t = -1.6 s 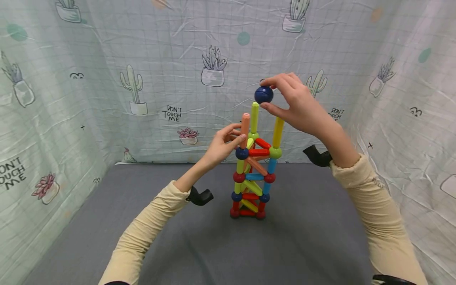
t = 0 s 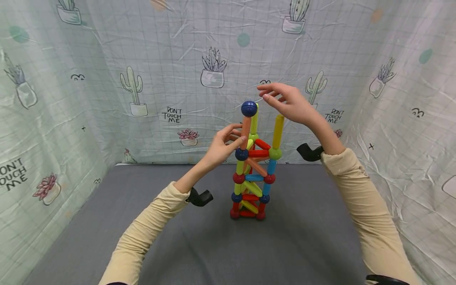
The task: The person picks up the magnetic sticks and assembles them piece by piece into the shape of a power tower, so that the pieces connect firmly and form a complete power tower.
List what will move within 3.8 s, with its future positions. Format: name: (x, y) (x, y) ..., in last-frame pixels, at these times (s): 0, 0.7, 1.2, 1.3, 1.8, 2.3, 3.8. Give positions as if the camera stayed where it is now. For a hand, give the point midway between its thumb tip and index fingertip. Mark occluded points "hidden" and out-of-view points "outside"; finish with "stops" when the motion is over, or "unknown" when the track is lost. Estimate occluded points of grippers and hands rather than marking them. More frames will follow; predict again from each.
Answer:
dark blue magnetic ball: (249, 108) (250, 107) (253, 106) (253, 106) (254, 106) (255, 106) (265, 112)
left hand: (244, 132) (246, 116) (249, 114) (249, 114) (250, 114) (248, 114) (256, 116)
right hand: (259, 94) (258, 97) (259, 101) (260, 102) (259, 103) (280, 113) (269, 129)

